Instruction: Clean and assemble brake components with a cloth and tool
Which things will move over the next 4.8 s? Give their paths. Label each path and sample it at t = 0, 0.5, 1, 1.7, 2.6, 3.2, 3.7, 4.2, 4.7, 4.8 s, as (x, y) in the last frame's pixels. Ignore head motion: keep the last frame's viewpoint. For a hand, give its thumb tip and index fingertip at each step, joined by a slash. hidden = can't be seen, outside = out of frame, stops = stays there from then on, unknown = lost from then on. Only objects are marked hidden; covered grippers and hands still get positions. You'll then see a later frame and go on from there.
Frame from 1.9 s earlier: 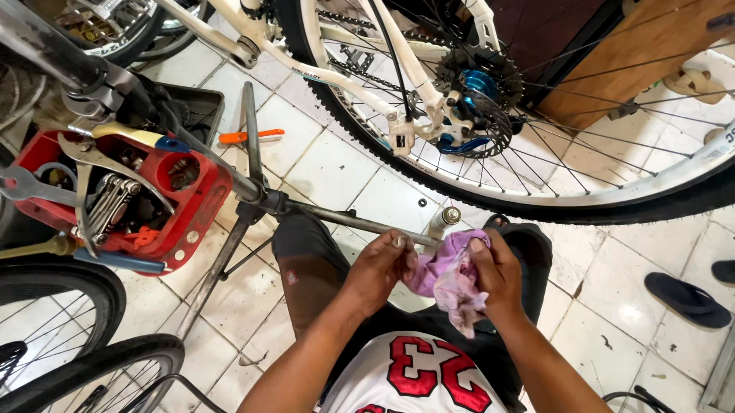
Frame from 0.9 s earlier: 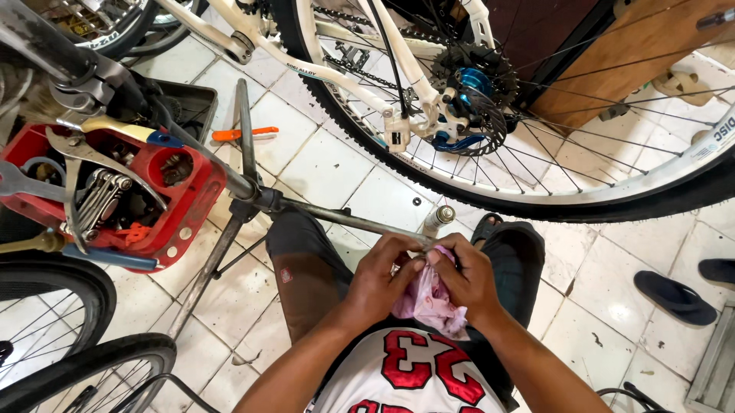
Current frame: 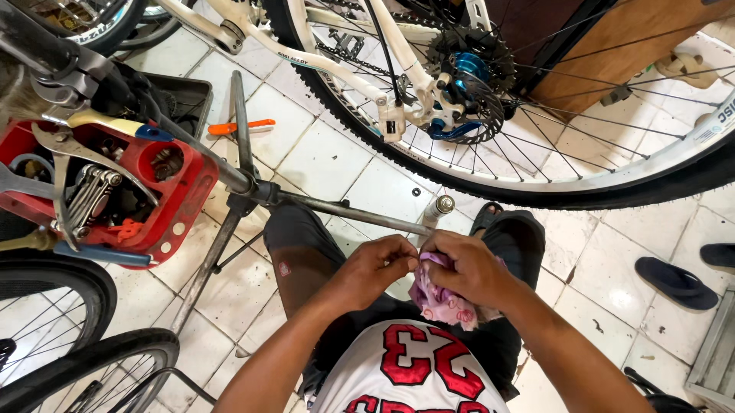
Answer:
purple cloth: (443, 296) (453, 316) (435, 295) (464, 316) (449, 308) (443, 306) (443, 306) (445, 324) (485, 348) (483, 354)
small metal brake part: (408, 245) (401, 237) (408, 249) (417, 266) hidden hidden (418, 267) (410, 255) (401, 244) (395, 230)
left hand: (411, 259)/(415, 262) (394, 234)/(400, 237) (413, 250)/(410, 254) (415, 260)/(414, 263) (420, 273)/(422, 270) (421, 272)/(423, 257) (409, 264)/(414, 256) (426, 283)/(420, 283) (401, 249)/(403, 244) (394, 234)/(393, 229)
right hand: (428, 268)/(429, 259) (422, 279)/(426, 273) (427, 256)/(423, 250) (445, 269)/(437, 271) (428, 281)/(430, 272) (434, 277)/(432, 271) (437, 278)/(434, 269) (430, 288)/(431, 273) (455, 306)/(469, 314) (457, 315)/(464, 310)

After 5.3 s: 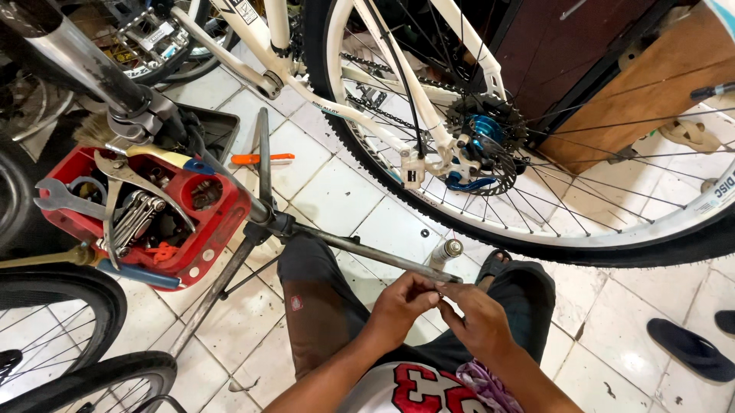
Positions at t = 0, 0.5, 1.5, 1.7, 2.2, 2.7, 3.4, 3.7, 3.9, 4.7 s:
small metal brake part: (439, 288) (433, 282) (444, 268) (447, 254) (429, 198) (428, 195) (422, 197) (420, 195) (418, 196) hidden
white brake caliper: (412, 172) (412, 172) (410, 170) (416, 168) (421, 186) (421, 190) (414, 192) (412, 192) (409, 193) (401, 193)
left hand: (435, 295)/(432, 293) (426, 280)/(430, 277) (419, 191)/(395, 157) (419, 185)/(405, 156) (426, 210)/(407, 178) (430, 214)/(413, 182) (424, 215)/(406, 183) (421, 214)/(405, 182) (418, 215)/(404, 184) (413, 215)/(398, 185)
right hand: (440, 303)/(438, 286) (438, 294)/(436, 279) (446, 276)/(450, 259) (450, 262)/(453, 247) (435, 204)/(431, 190) (434, 198)/(432, 193) (428, 197)/(427, 195) (427, 196)/(425, 192) (425, 196)/(421, 193) (415, 201)/(425, 198)

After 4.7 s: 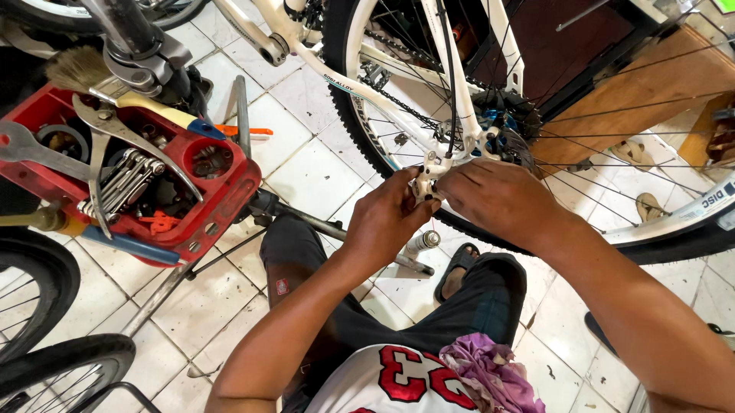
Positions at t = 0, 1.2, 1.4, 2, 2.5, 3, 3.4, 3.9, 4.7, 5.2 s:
white brake caliper: (428, 182) (424, 174) (426, 171) (423, 167) (424, 166) (426, 167) (422, 175) stops
left hand: (433, 205)/(417, 174) (421, 190)/(415, 165) (421, 188)/(413, 163) (419, 186)/(410, 154) (416, 180)/(410, 159) (425, 195)/(414, 164) (428, 197)/(415, 161) (424, 195)/(415, 161) (417, 197)/(409, 162) (418, 201)/(410, 164)
right hand: (440, 192)/(449, 189) (444, 188)/(442, 174) (436, 175)/(434, 167) (423, 171)/(425, 165) (421, 176)/(421, 166) (431, 178)/(430, 170) (433, 180)/(439, 178) (429, 185)/(436, 179) (427, 191)/(427, 184) (432, 192)/(436, 188)

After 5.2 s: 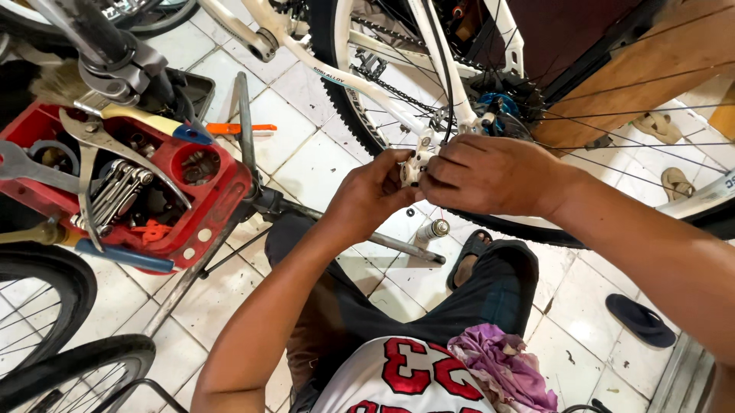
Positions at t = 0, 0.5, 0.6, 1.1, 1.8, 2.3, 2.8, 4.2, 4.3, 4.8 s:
small metal brake part: hidden hidden hidden hidden (460, 169) (450, 175) (451, 176) (433, 184) (436, 183) (446, 179)
white brake caliper: (415, 168) (423, 171) (422, 171) (425, 169) (431, 171) (430, 170) (433, 171) (425, 161) (427, 165) (432, 170)
left hand: (418, 194)/(409, 156) (431, 193)/(414, 159) (429, 190)/(410, 158) (430, 186)/(414, 164) (432, 199)/(415, 162) (431, 197)/(414, 163) (434, 198)/(416, 163) (415, 180)/(416, 146) (415, 185)/(418, 155) (423, 194)/(418, 163)
right hand: (430, 185)/(434, 181) (437, 172)/(438, 164) (431, 173)/(436, 168) (436, 175)/(440, 173) (468, 171)/(457, 157) (458, 177)/(455, 169) (459, 177)/(458, 171) (439, 186)/(440, 181) (445, 186)/(446, 182) (452, 177)/(454, 175)

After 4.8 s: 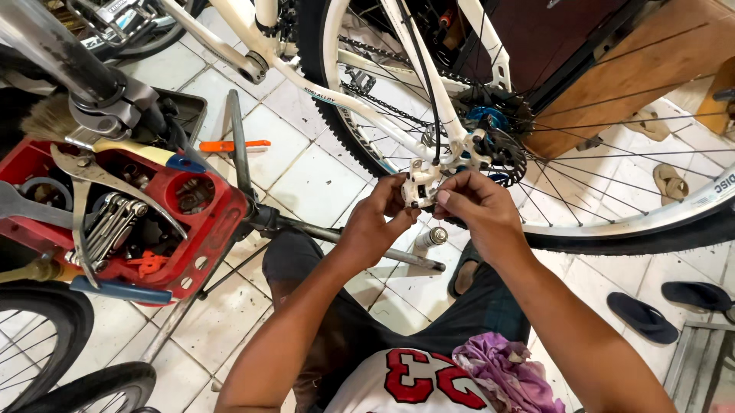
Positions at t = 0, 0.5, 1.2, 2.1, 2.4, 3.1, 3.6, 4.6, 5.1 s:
white brake caliper: (420, 187) (419, 187) (418, 186) (413, 188) (408, 188) (407, 186) (403, 182) (404, 170) (406, 191)
left hand: (412, 211)/(406, 181) (414, 212)/(408, 180) (413, 212)/(409, 180) (409, 217)/(402, 183) (405, 216)/(401, 181) (402, 212)/(399, 180) (399, 207)/(396, 172) (398, 191)/(398, 173) (388, 194)/(408, 187)
right hand: (440, 194)/(442, 192) (435, 199)/(433, 193) (439, 195)/(440, 188) (432, 196)/(429, 192) (416, 198)/(425, 195) (417, 210)/(418, 197) (418, 191)/(425, 189) (422, 192)/(419, 178) (430, 201)/(428, 190)

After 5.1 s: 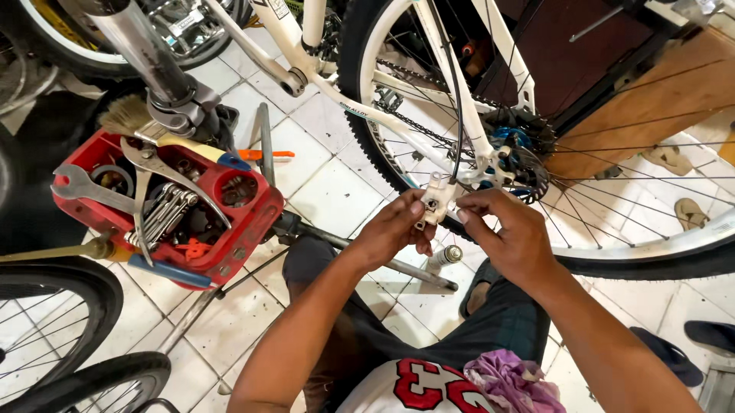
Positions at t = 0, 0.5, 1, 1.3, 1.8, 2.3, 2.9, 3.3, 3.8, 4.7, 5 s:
white brake caliper: (436, 202) (434, 196) (447, 175) (454, 165) (458, 153) (451, 180) stops
folding hex key set: (163, 215) (163, 215) (163, 215) (170, 212) (186, 198) (409, 243) (436, 296) (438, 295) (436, 289) (443, 303) (451, 309)
left hand: (419, 203)/(438, 199) (431, 212)/(432, 189) (413, 204)/(416, 205) (398, 191)/(405, 187) (383, 201)/(392, 185) (380, 238)/(393, 227) (418, 275)/(438, 265) (435, 286)/(440, 268) (426, 277)/(438, 256) (435, 278)/(453, 271) (437, 283)/(455, 275)
right hand: (463, 211)/(461, 200) (450, 204)/(447, 195) (319, 226)/(316, 218) (207, 208)/(178, 182) (215, 201)/(200, 170) (426, 251)/(406, 249) (450, 314)/(456, 283) (456, 308)/(447, 297) (458, 324)/(456, 313) (453, 315)/(453, 307) (463, 290)/(466, 280)

